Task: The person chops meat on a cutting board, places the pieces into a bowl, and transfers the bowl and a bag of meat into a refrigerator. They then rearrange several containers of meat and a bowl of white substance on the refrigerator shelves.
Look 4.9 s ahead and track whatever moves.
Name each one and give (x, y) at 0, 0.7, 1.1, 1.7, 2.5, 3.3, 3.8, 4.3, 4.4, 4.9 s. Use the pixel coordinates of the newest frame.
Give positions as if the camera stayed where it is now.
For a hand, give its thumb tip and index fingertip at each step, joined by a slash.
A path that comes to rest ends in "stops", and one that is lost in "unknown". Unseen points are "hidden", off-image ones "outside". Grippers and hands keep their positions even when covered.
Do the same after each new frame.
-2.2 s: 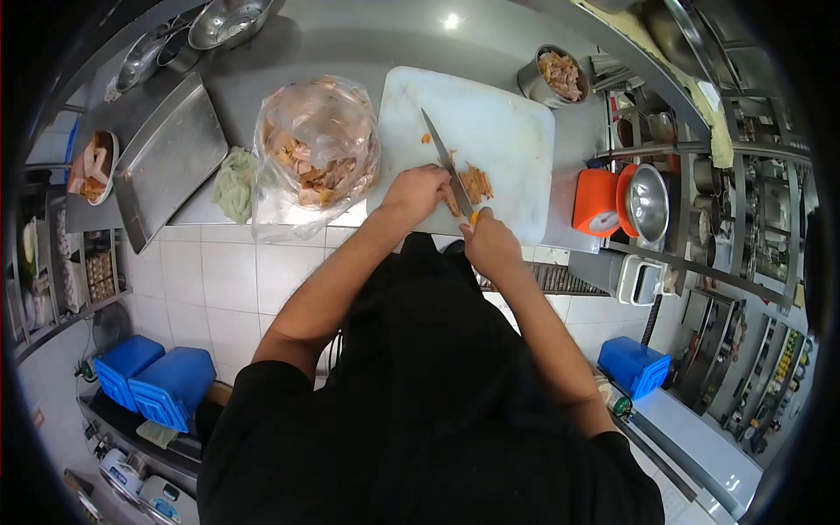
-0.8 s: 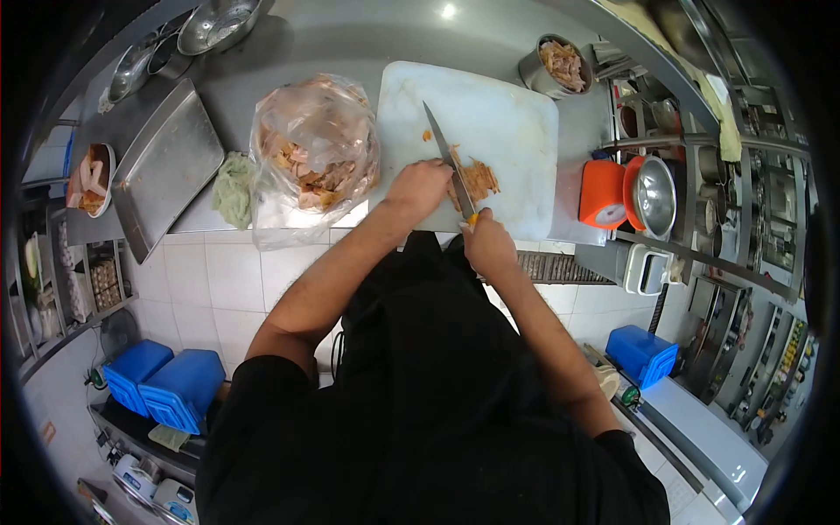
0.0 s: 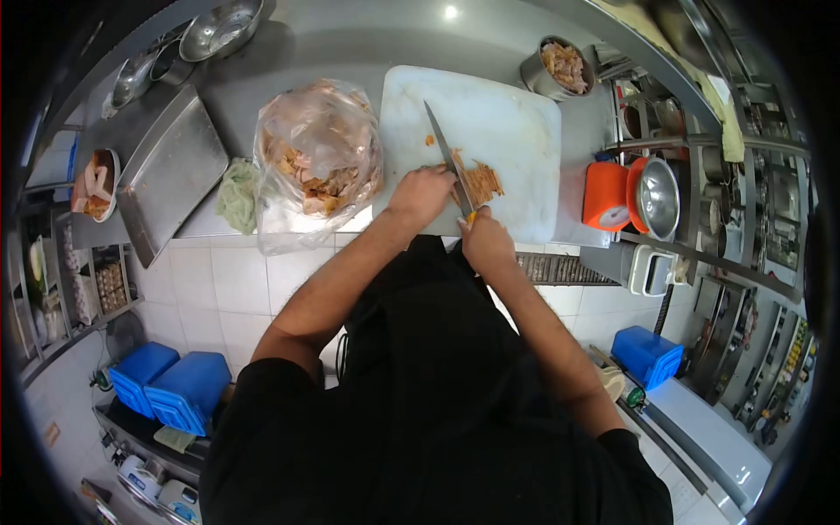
chef's knife with yellow handle: (458, 185) (457, 177) (517, 219) (472, 232) (554, 114) (545, 224) (516, 184) stops
sliced meat pieces: (479, 184) (480, 181) (472, 182) (478, 181) hidden hidden (571, 71) stops
white paper tissue: hidden hidden (519, 296) (485, 300) (560, 161) hidden hidden hidden hidden (615, 250)
left hand: (448, 187)/(446, 185) (448, 185)/(445, 184) (473, 183)/(460, 148) (496, 187)/(497, 168) (611, 78)/(602, 65) (600, 88)/(595, 71) (557, 102)/(555, 80) (470, 194)/(466, 167) (465, 196)/(460, 167) (512, 216)/(517, 183)
right hand: (464, 224)/(483, 219) (467, 220)/(483, 215) (514, 259)/(528, 258) (475, 258)/(484, 260) (572, 134)/(569, 135) (571, 257)/(577, 249) (542, 220)/(556, 208) (544, 215)/(556, 200) (547, 224)/(556, 210) (624, 250)/(620, 243)

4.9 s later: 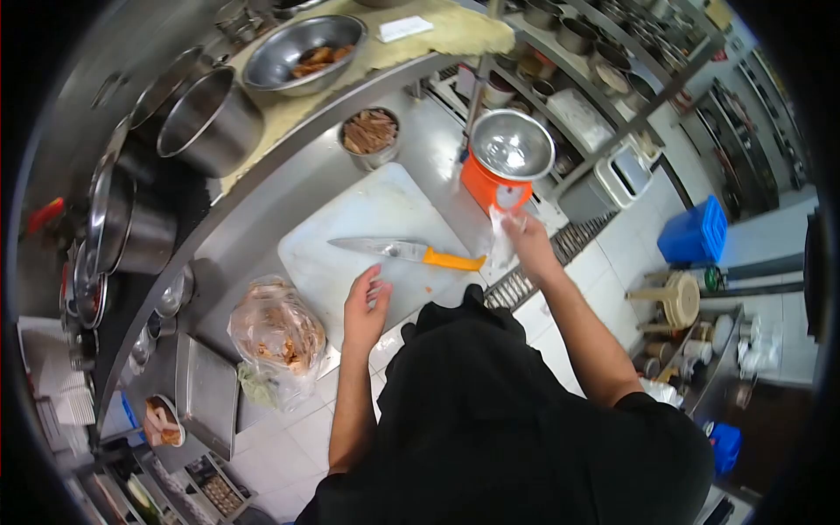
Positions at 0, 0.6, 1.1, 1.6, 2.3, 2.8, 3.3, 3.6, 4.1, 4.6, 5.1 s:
white paper tissue: (500, 230) (519, 234) (624, 231) (659, 261) (619, 179) (641, 171) hidden hidden hidden hidden hidden
left hand: (390, 290)/(378, 265) (503, 256)/(512, 236) (623, 236)/(621, 224) (657, 255)/(658, 252) (620, 181)/(618, 178) (644, 179)/(637, 172) (579, 245)/(568, 237) (498, 317)/(481, 313) (345, 401)/(343, 411) (266, 404)/(273, 395) (267, 375)/(266, 380)
right hand: (506, 223)/(501, 219) (597, 223)/(527, 209) (635, 250)/(632, 227) (663, 266)/(661, 261) (676, 259)/(674, 267) (667, 278)/(666, 285) (658, 292)/(658, 291) (641, 279)/(641, 274) (519, 321)/(517, 308) (279, 355)/(252, 362) (234, 310)/(236, 302)

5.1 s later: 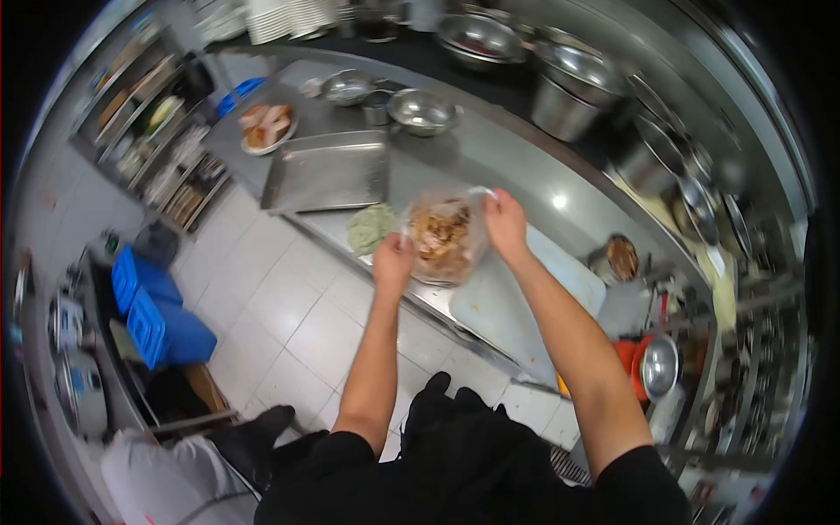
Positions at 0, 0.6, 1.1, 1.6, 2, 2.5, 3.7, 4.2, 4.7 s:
clear plastic bag of meat: (444, 238) (465, 290) (478, 311) (482, 297) (483, 292) (486, 299) (430, 328) (443, 344) (500, 395)
steel bowl of browned meat chunks: (698, 210) (698, 210) (698, 210) (697, 209) (628, 317) (630, 255) (615, 256) (607, 293) (581, 434)
steel pot of sliced meat: (616, 259) (616, 259) (616, 259) (616, 259) (616, 259) (616, 259) (605, 267) (601, 305) (570, 442)
left hand: (415, 241)/(405, 241) (516, 203)/(516, 217) (526, 270)/(525, 265) (521, 252)/(514, 259) (498, 245)/(495, 253) (456, 266)/(456, 275) (367, 291)/(376, 307) (417, 297)/(407, 322) (537, 374)/(527, 398)
right hand: (487, 199)/(488, 198) (514, 221)/(516, 218) (540, 275)/(541, 263) (695, 246)/(702, 244) (635, 355)/(642, 350) (627, 273)/(631, 270) (626, 271)/(628, 274) (619, 316)/(619, 312) (598, 449)/(594, 441)

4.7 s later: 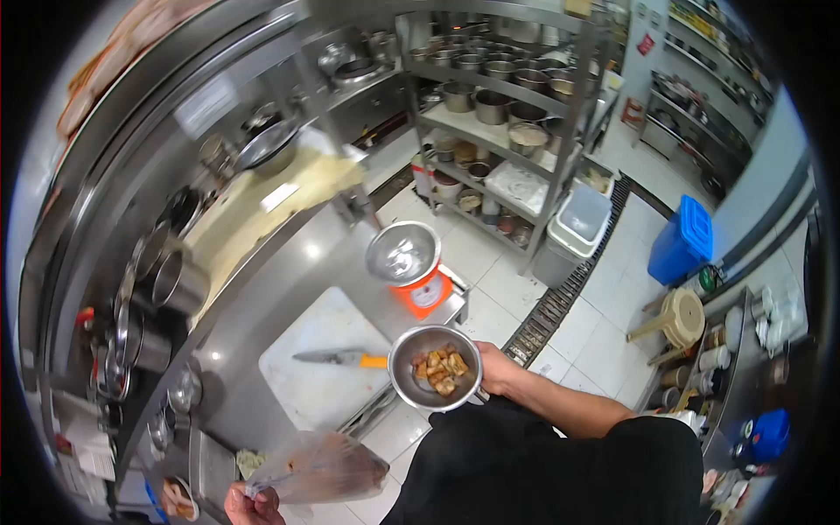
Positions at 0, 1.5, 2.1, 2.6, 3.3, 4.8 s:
clear plastic bag of meat: (325, 469) (684, 163) (695, 136) (675, 101) (678, 95) (697, 109)
steel bowl of browned meat chunks: (434, 367) (708, 241) (713, 187) (707, 154) (700, 131) (695, 112)
steel pot of sliced meat: (437, 383) hidden hidden hidden hidden (697, 116)
left hand: (236, 490)/(254, 497) (678, 146)/(674, 154) (683, 105)/(682, 110) (669, 89)/(669, 93) (667, 74)/(667, 78) (692, 99)/(692, 101)
right hand: (456, 352)/(449, 353) (713, 255)/(709, 252) (717, 197)/(714, 195) (712, 163)/(710, 163) (705, 138)/(703, 138) (698, 118)/(699, 119)

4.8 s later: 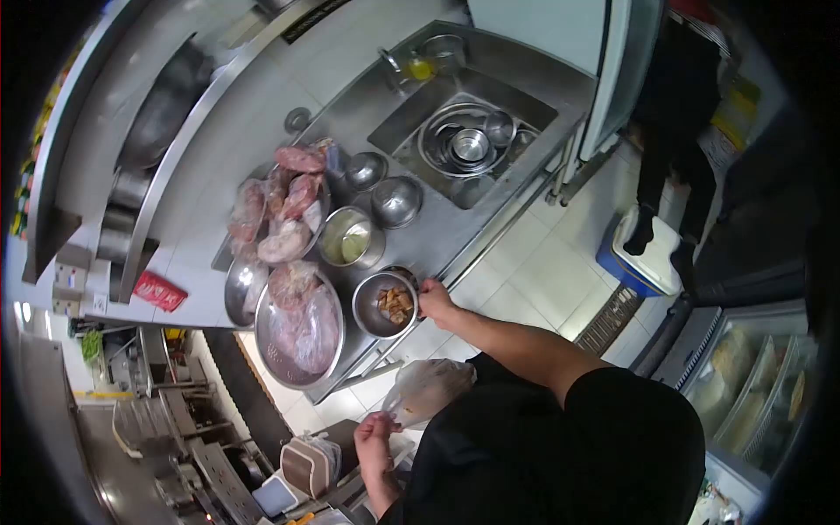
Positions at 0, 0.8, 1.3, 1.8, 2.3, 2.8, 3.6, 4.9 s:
clear plastic bag of meat: (427, 390) (537, 352) (668, 367) (750, 392) (748, 363) (719, 333) (720, 352) (731, 307)
left hand: (380, 412)/(391, 416) (542, 376)/(550, 372) (648, 335)/(646, 337) (756, 358)/(753, 352) (765, 340)/(758, 341) (735, 324)/(732, 322) (738, 330)/(733, 333) (732, 291)/(739, 283)
right hand: (412, 298)/(416, 294) (552, 350)/(535, 359) (686, 388)/(680, 390) (750, 367)/(737, 371) (752, 374)/(753, 380) (720, 351)/(725, 347) (736, 339)/(733, 351) (748, 276)/(747, 280)

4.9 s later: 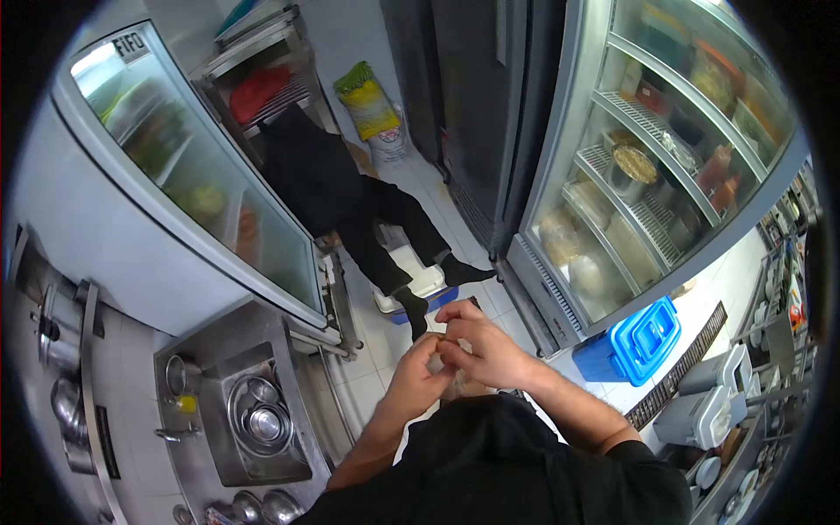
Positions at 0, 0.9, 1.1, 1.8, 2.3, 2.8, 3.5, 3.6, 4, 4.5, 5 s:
clear plastic bag of meat: (466, 385) (477, 263) (502, 205) (542, 202) (536, 211) (517, 182) (493, 179) (485, 176) (494, 172) (502, 165) (497, 170)
steel refrigerator door: (475, 118) (475, 118) (475, 118) (511, 38) (488, 42) (458, 41) (448, 39) (443, 33) (437, 49) (435, 47) (437, 25)
left hand: (457, 363)/(454, 347) (495, 223)/(490, 222) (505, 173)/(499, 172) outside/(503, 3) outside outside (436, 10)/(424, 2) (437, 11)/(425, 6) (412, 16)/(407, 14) (416, 23)/(409, 22) (422, 23)/(416, 22)
right hand: (446, 350)/(451, 348) (462, 268)/(461, 265) (489, 221)/(489, 227) (544, 197)/(547, 214) (541, 204)/(544, 222) (524, 180)/(530, 191) (493, 166)/(500, 175) (488, 165)/(494, 173) (489, 171)/(498, 170) (496, 151)/(507, 156) (494, 157)/(500, 163)

